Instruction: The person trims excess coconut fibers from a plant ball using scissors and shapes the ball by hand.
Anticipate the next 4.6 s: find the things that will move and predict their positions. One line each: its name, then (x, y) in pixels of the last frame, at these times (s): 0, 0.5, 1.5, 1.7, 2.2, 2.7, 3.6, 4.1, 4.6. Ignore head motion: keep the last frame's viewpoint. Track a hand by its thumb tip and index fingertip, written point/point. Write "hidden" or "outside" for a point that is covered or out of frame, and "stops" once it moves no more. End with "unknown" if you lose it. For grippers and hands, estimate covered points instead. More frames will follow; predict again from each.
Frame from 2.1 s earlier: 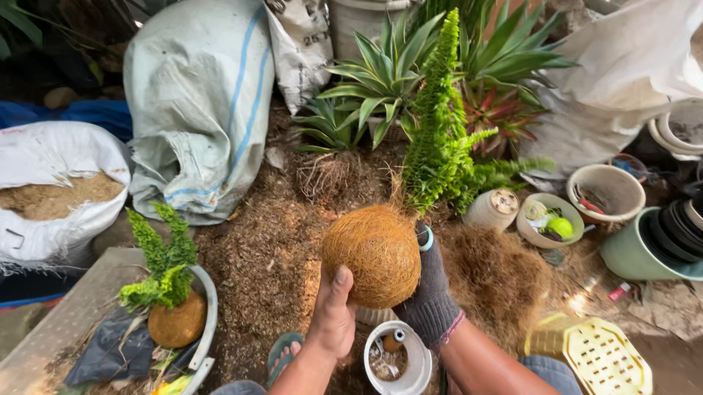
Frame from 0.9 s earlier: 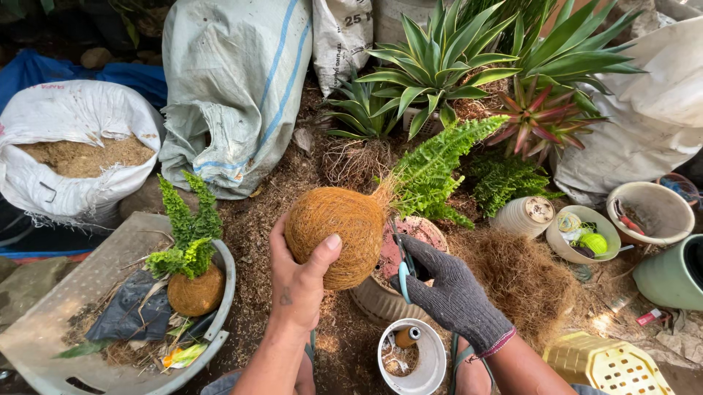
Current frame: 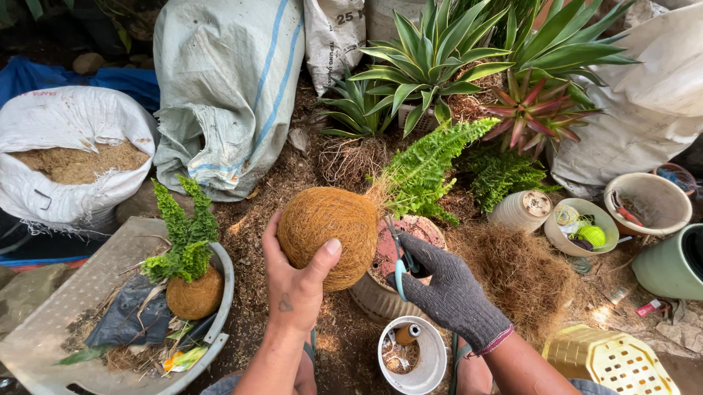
left hand: (333, 247)/(279, 217) (344, 251)/(282, 214) (337, 250)/(280, 221) (337, 250)/(281, 221) (342, 253)/(280, 220) (360, 264)/(282, 219) (327, 247)/(273, 219) (320, 245)/(284, 220) (320, 247)/(289, 222)
right hand: (396, 278)/(400, 233) (398, 274)/(405, 229) (397, 275)/(401, 236) (395, 274)/(400, 236) (396, 270)/(401, 235) (404, 268)/(390, 243) (419, 266)/(393, 252) (408, 269)/(388, 253) (398, 276)/(391, 243)

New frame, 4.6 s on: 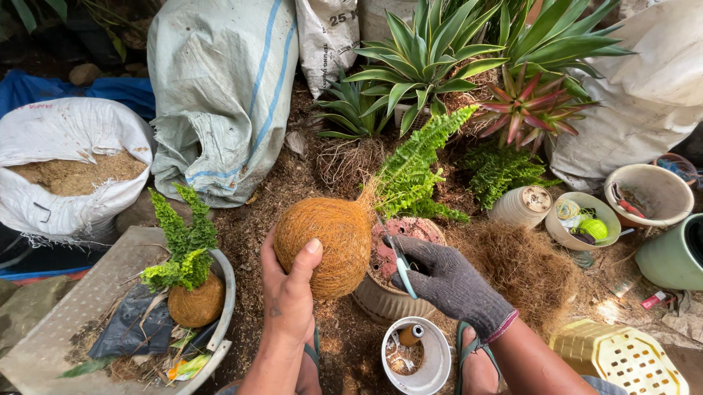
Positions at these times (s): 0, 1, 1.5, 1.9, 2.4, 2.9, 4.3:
fern in coconut fiber ball: (323, 246) (330, 247) (345, 256) (345, 252) (344, 253) (316, 240) (330, 247)
scissors with light blue handles: (399, 260) (453, 218) (445, 217) (434, 235) (428, 240) (411, 264) (398, 241)
left hand: (315, 248)/(285, 224) (319, 247)/(292, 227) (343, 256)/(299, 236) (338, 252)/(302, 235) (336, 252)/(301, 236) (289, 236)/(283, 230) (317, 243)/(292, 235)
right hand: (394, 274)/(387, 241) (438, 235)/(460, 203) (435, 229)/(452, 204) (423, 248)/(437, 220) (418, 254)/(431, 223) (405, 277)/(411, 232) (397, 259)/(400, 221)

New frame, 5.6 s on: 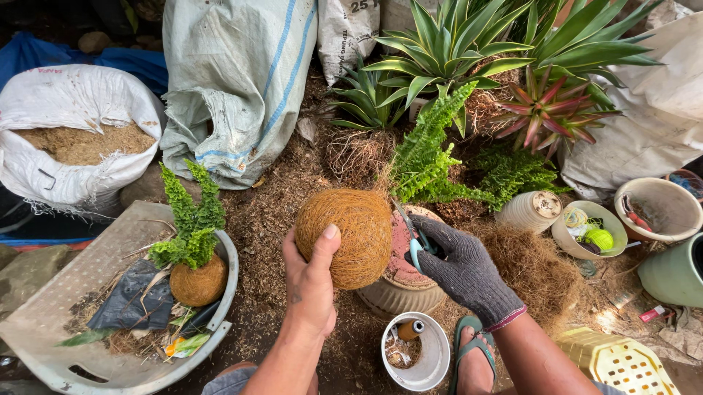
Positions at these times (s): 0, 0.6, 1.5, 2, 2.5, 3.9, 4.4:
scissors with light blue handles: (414, 238) (421, 236) (421, 237) (413, 239) (431, 238) (415, 235) (423, 243)
left hand: (334, 234)/(302, 222) (330, 233)/(305, 221) (350, 245)/(291, 213) (360, 255)/(288, 214) (367, 268)/(290, 204) (367, 266)/(292, 207) (368, 274)/(293, 210)
right hand: (414, 255)/(415, 220) (421, 252)/(412, 225) (420, 253)/(415, 225) (413, 260)/(416, 224) (429, 249)/(412, 229) (411, 257)/(423, 214) (423, 258)/(408, 231)

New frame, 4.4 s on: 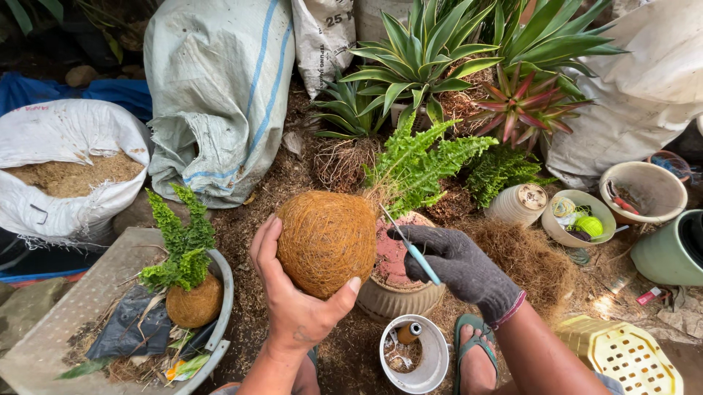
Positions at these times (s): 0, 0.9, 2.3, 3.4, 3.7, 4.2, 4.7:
fern in coconut fiber ball: (326, 244) (331, 246) (336, 256) (314, 246) (320, 253) (324, 254) (324, 257)
scissors with light blue handles: (409, 245) (422, 234) (412, 247) (406, 265) (406, 249) (411, 249) (410, 257)
left hand: (353, 280)/(274, 223) (358, 286)/(283, 228) (369, 300)/(304, 250) (348, 282)/(259, 235) (358, 290)/(273, 246) (364, 293)/(290, 256) (359, 297)/(285, 258)
right hand: (409, 259)/(393, 234) (427, 247)/(402, 236) (411, 261)/(401, 233) (403, 279)/(387, 244) (404, 267)/(390, 237) (413, 262)/(393, 242) (407, 268)/(398, 232)

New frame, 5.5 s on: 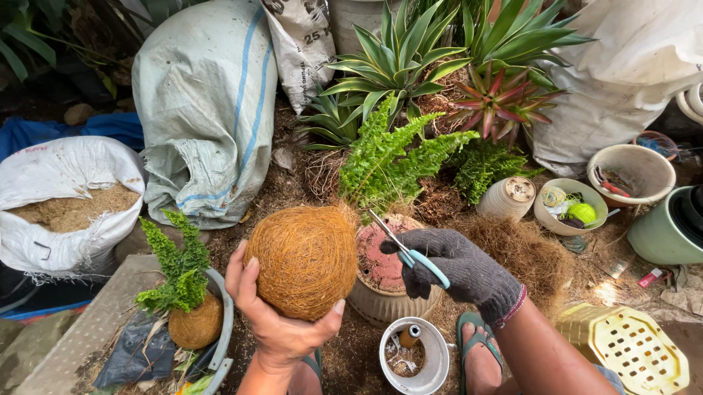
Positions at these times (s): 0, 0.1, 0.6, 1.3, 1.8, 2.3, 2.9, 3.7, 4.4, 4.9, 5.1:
fern in coconut fiber ball: (302, 262) (300, 261) (310, 268) (303, 268) (302, 269) (301, 271) (308, 270) (309, 272) (301, 268) (345, 262) (341, 262)
scissors with light blue handles: (406, 252) (405, 250) (404, 254) (396, 261) (393, 257) (403, 254) (399, 257) (405, 257) (424, 219) (415, 245) (404, 245)
left hand: (340, 301)/(251, 263) (339, 301)/(252, 265) (350, 309)/(280, 282) (341, 310)/(254, 273) (342, 310)/(255, 276) (343, 313)/(256, 281) (350, 317)/(266, 282) (352, 308)/(288, 298) (351, 306)/(278, 295) (321, 308)/(287, 237) (312, 275)/(309, 241)
right hand: (411, 269)/(387, 248) (413, 264)/(389, 250) (410, 270)/(386, 255) (394, 273)/(380, 240) (395, 275)/(378, 243) (404, 273)/(385, 245) (403, 275)/(382, 250) (416, 265)/(386, 262) (434, 237)/(398, 218) (411, 253)/(401, 230) (392, 254)/(392, 228)

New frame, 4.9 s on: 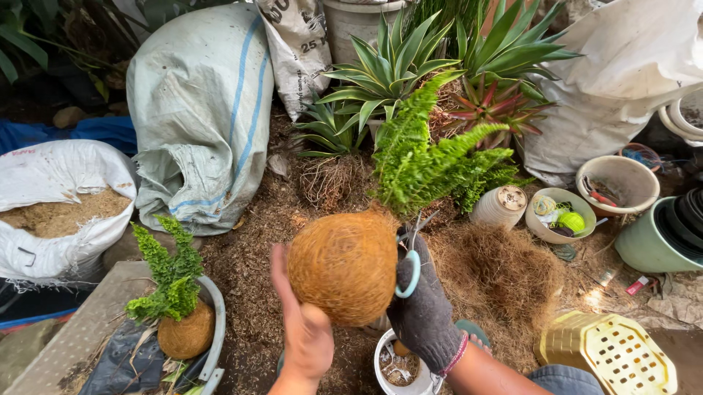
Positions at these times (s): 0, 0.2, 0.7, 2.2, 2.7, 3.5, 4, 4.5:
fern in coconut fiber ball: (342, 268) (337, 267) (295, 257) (302, 264) (301, 265) (293, 263) (297, 274) (302, 276)
scissors with light blue handles: (411, 252) (399, 252) (384, 274) (380, 273) (379, 266) (389, 283) (385, 273) (382, 275)
left hand: (317, 313)/(284, 241) (309, 280)/(305, 246) (279, 272)/(256, 234) (288, 280)/(262, 236) (289, 282)/(261, 237) (305, 308)/(242, 243) (331, 322)/(251, 260) (329, 322)/(251, 260)
right hand: (407, 260)/(397, 237) (388, 261)/(388, 234) (390, 297)/(365, 267) (381, 286)/(371, 246) (381, 279)/(373, 248) (383, 302)/(375, 260) (382, 289)/(378, 248) (383, 290)/(379, 253)

